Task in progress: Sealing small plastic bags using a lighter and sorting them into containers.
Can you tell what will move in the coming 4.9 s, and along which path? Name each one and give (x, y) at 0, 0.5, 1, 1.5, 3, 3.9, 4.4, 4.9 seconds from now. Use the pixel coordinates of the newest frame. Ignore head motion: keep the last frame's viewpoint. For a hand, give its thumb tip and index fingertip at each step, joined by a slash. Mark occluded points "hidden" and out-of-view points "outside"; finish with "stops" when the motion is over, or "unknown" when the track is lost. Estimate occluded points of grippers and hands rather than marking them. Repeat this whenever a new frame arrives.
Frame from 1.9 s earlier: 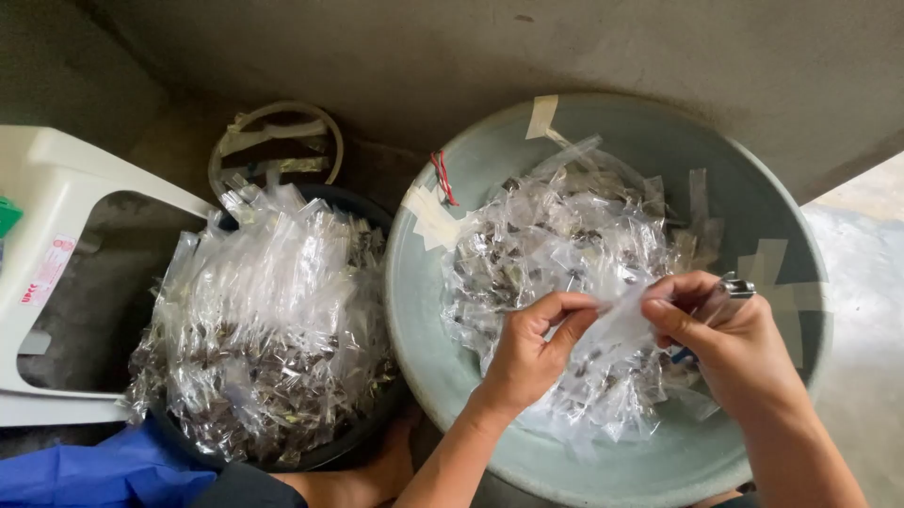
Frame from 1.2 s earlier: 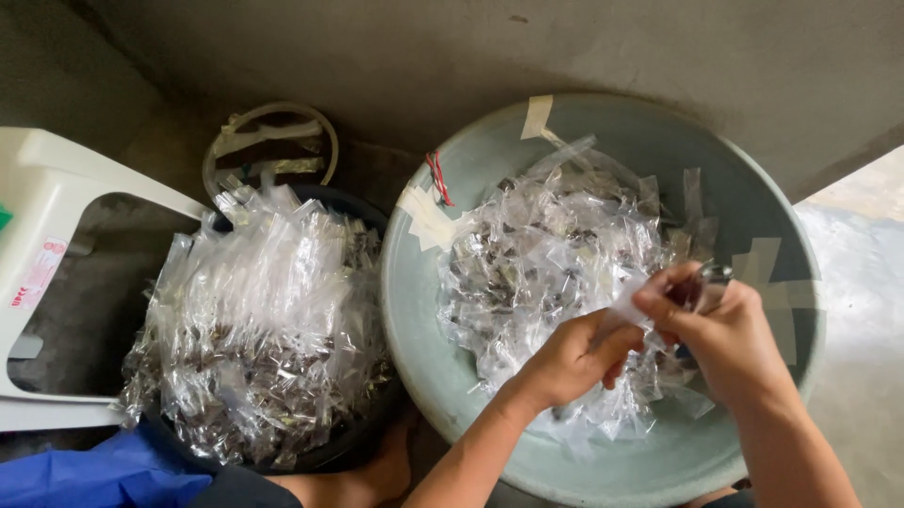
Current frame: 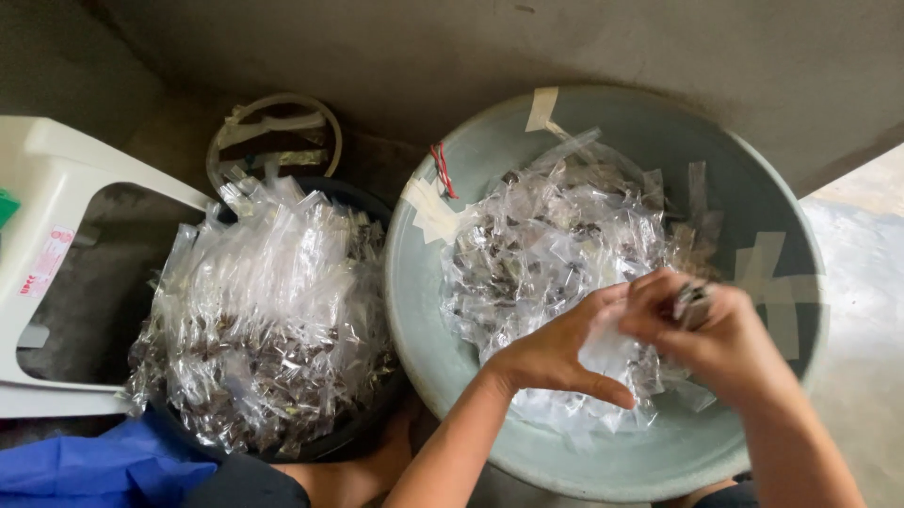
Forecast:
metal stapler with blue end: (691, 306) (741, 278) (656, 285) (743, 262) hidden (799, 308) (724, 307) (688, 313)
bunch of small clear plastic bags: (607, 343) (613, 315) (598, 344) (356, 234) hidden hidden hidden hidden
bunch of small clear plastic bags: hidden hidden hidden hidden (747, 364) (709, 289) (652, 301) (611, 292)
left hand: (621, 408)/(637, 292) (616, 315)/(619, 353) (616, 339)/(617, 361) (344, 298)/(359, 290) (582, 268)/(559, 279) (499, 281)/(500, 275) (525, 271)/(533, 266) (607, 296)/(592, 210)
right hand: (629, 337)/(629, 321) (703, 240)/(708, 223) (658, 239)/(649, 282) (731, 224)/(723, 237) (768, 367)/(754, 352) (739, 290)/(738, 278) (670, 297)/(663, 295) (631, 314)/(621, 284)

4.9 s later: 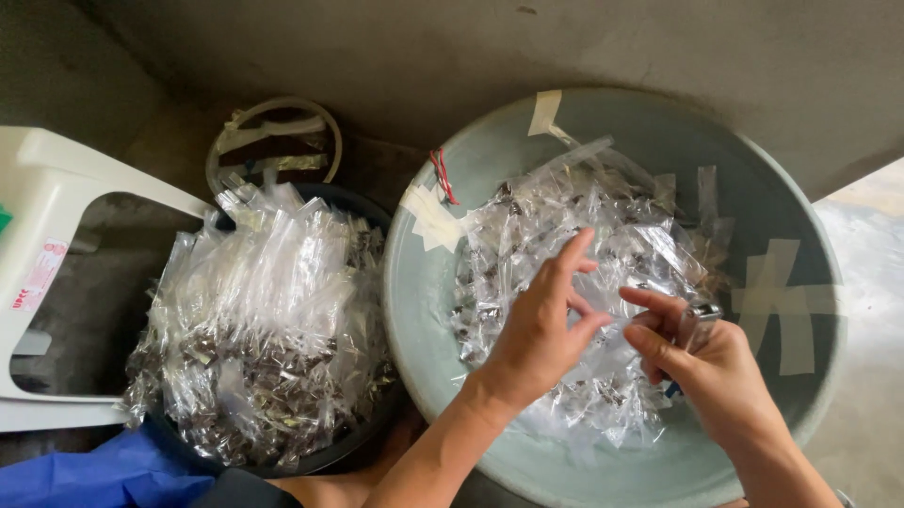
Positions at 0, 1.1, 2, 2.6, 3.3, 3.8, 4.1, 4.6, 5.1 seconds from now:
metal stapler with blue end: (694, 336) (862, 392) (886, 385) (760, 313) (896, 355) outside outside (809, 331) (753, 323)
bunch of small clear plastic bags: (610, 313) (727, 342) (746, 348) (662, 298) (734, 362) (808, 377) (802, 383) (693, 328) (646, 326)
left hand: (606, 319)/(588, 230) (563, 233)/(565, 233) (594, 241)/(590, 253) (663, 300)/(651, 257) (682, 416)/(699, 388) (626, 279)/(646, 271) (638, 265)/(642, 263) (653, 270)/(652, 268) (648, 350)/(658, 307)
right hand: (633, 336)/(623, 303) (800, 358)/(804, 351) (810, 357)/(817, 347) (702, 301)/(693, 265) (803, 339)/(812, 320) outside (895, 397)/(894, 392) (742, 319)/(746, 308) (690, 319)/(685, 307)

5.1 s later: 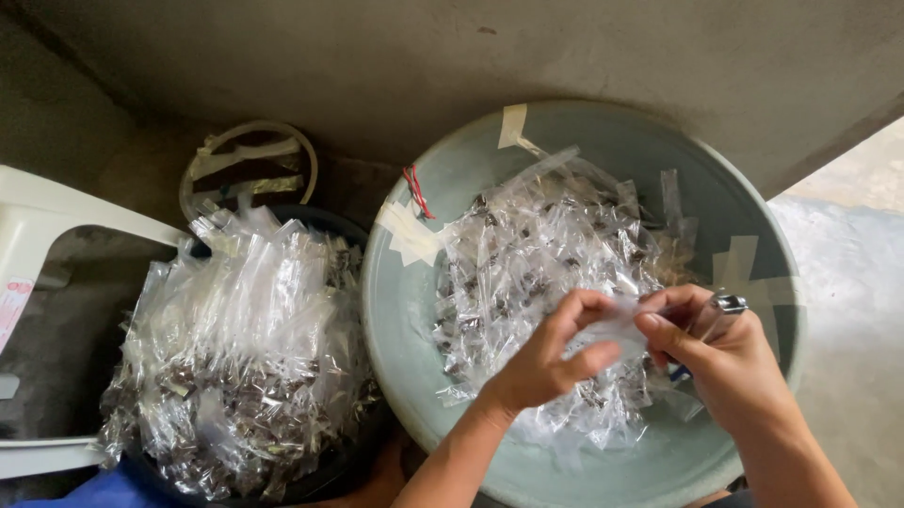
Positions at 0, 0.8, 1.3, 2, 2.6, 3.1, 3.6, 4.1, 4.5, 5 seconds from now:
metal stapler with blue end: (708, 327) (631, 309) (710, 293) (643, 278) (756, 307) (821, 320) (695, 355) (700, 353) (737, 341) (735, 329)
bunch of small clear plastic bags: (607, 336) (582, 366) (303, 262) hidden hidden hidden hidden hidden hidden hidden
bunch of small clear plastic bags: hidden hidden hidden hidden (684, 298) (677, 265) (603, 364) (625, 355) (654, 342) (646, 339)
left hand: (608, 360)/(617, 317) (597, 366)/(599, 387) (296, 312)/(315, 306) (528, 310)/(523, 314) (615, 307)/(612, 313) (585, 302)/(543, 220) (622, 408)/(603, 336) (633, 367)/(640, 387) (504, 307)/(492, 287) (522, 277)/(518, 261)
right hand: (650, 327)/(644, 315) (621, 271)/(614, 299) (683, 266)/(680, 277) (628, 290)/(629, 288) (709, 303)/(697, 283) (766, 296)/(738, 288) (643, 355)/(632, 349) (654, 352)/(640, 340) (685, 339)/(674, 335) (683, 323)/(673, 318)

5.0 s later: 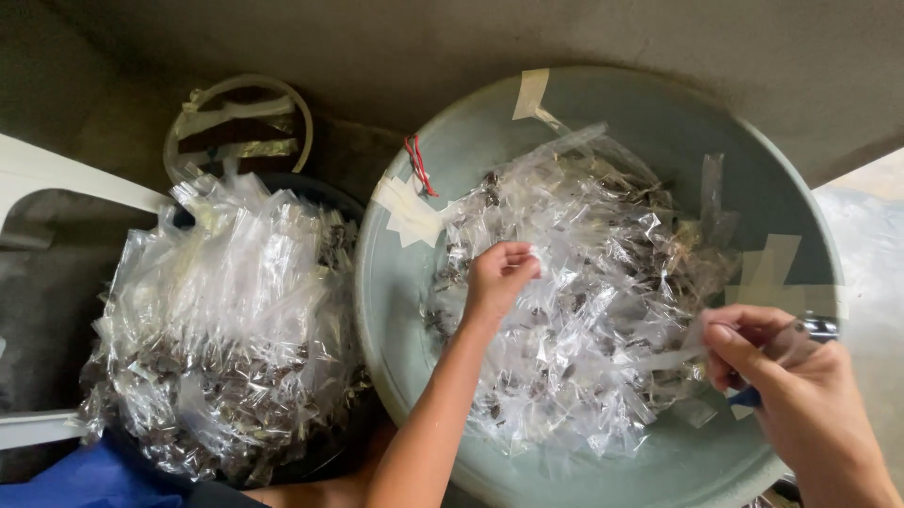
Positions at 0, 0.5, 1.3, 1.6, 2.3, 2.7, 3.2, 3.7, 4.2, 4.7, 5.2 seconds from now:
metal stapler with blue end: (785, 350) (726, 342) (741, 332) (741, 328) (733, 342) (746, 347) outside outside (720, 342) outside (841, 355)
bunch of small clear plastic bags: (675, 351) (644, 336) (655, 335) (648, 337) (651, 352) (643, 360) (818, 367) (768, 367) (691, 352) (764, 360) (734, 360)
left hand: (535, 266)/(532, 248) (636, 321)/(614, 309) (604, 329)/(596, 307) (624, 366)/(640, 321) (634, 357)/(651, 342) (667, 385)/(664, 332) (609, 358)/(634, 337) (630, 290)/(626, 285) (635, 299)/(622, 282) (630, 287)/(622, 270) (676, 292)/(662, 255)
right hand: (722, 337)/(710, 330) (660, 346)/(649, 307) (682, 333)/(665, 286) (689, 318)/(666, 287) (679, 346)/(650, 302) (681, 346)/(685, 363) outside (833, 359)/(834, 342) (715, 346)/(725, 356) (884, 357)/(885, 353) (771, 355)/(771, 305)

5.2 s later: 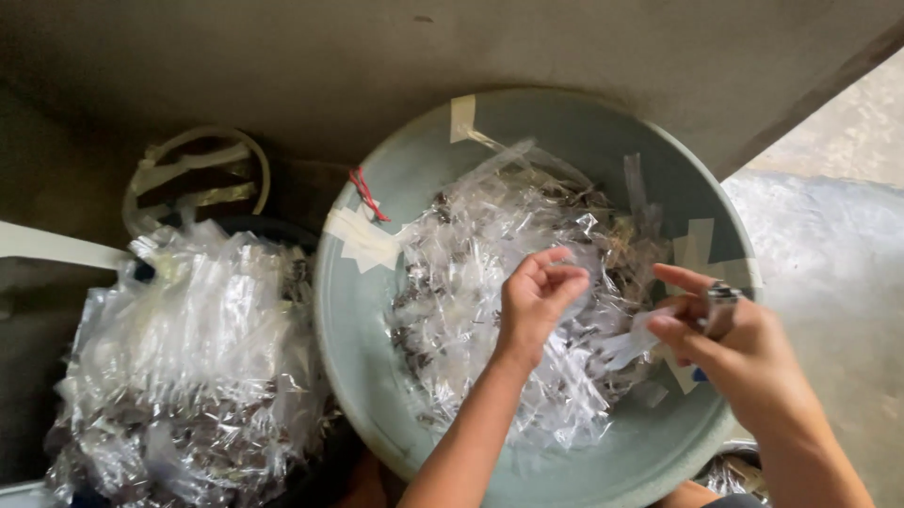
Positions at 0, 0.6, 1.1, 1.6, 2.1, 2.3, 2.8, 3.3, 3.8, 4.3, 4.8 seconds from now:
metal stapler with blue end: (713, 322) (674, 306) (621, 300) (653, 270) (663, 288) (668, 296) (679, 315) (642, 302) (614, 302) (600, 311) (670, 291)
bunch of small clear plastic bags: (633, 340) (582, 335) (554, 331) (420, 314) (196, 312) hidden hidden hidden hidden hidden hidden
bunch of small clear plastic bags: hidden hidden hidden hidden (553, 338) (585, 310) (594, 294) (565, 330) (547, 324) (531, 329) (562, 308)
left hand: (581, 286)/(568, 255) (585, 340)/(593, 373) (554, 342)/(553, 362) (393, 383)/(408, 376) (223, 331)/(165, 305) (390, 295)/(382, 271) (521, 293)/(516, 299) (470, 269)/(471, 255) (527, 323)/(521, 295) (518, 322)/(503, 298) (479, 303)/(476, 303)
right hand: (658, 331)/(658, 286) (611, 311)/(614, 306) (622, 253)/(578, 275) (625, 243)/(621, 269) (565, 377)/(568, 381) (594, 329)/(607, 325) (648, 332)/(633, 294) (590, 301)/(583, 292) (574, 288)/(562, 282) (551, 335)/(541, 297) (627, 268)/(629, 270)

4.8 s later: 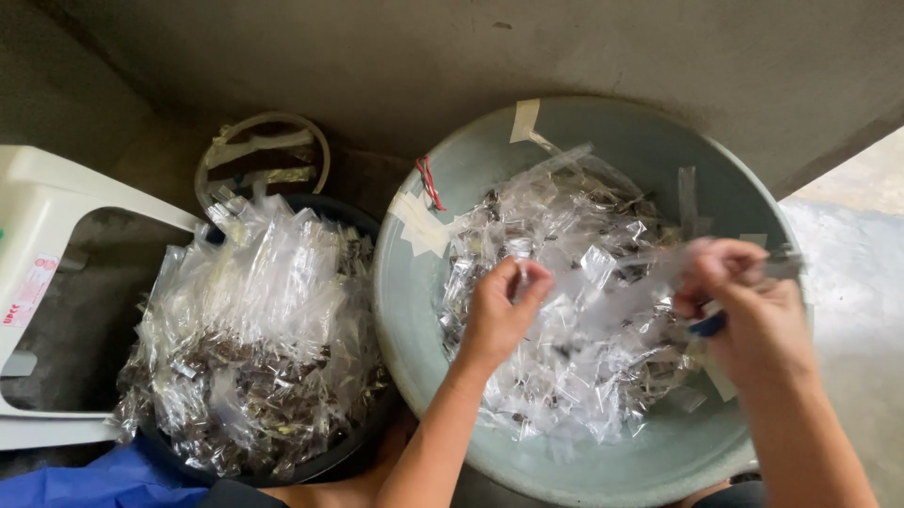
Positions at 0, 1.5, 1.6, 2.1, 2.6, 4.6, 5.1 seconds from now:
metal stapler with blue end: (751, 286) (686, 301) (712, 291) (701, 283) (677, 316) hidden (722, 305)
bunch of small clear plastic bags: (636, 296) (618, 312) (630, 318) (635, 289) (597, 340) (296, 291) (296, 291)
left hand: (552, 285)/(550, 285) (643, 319)/(633, 265) (612, 329)/(620, 298) (478, 234)/(464, 219) (586, 339)/(593, 329) (302, 318)/(264, 296) (322, 312)/(281, 286)
right hand: (708, 263)/(710, 264) (643, 319)/(635, 300) (661, 297)/(656, 284) (648, 291)/(660, 225) (620, 325)/(618, 318) unknown

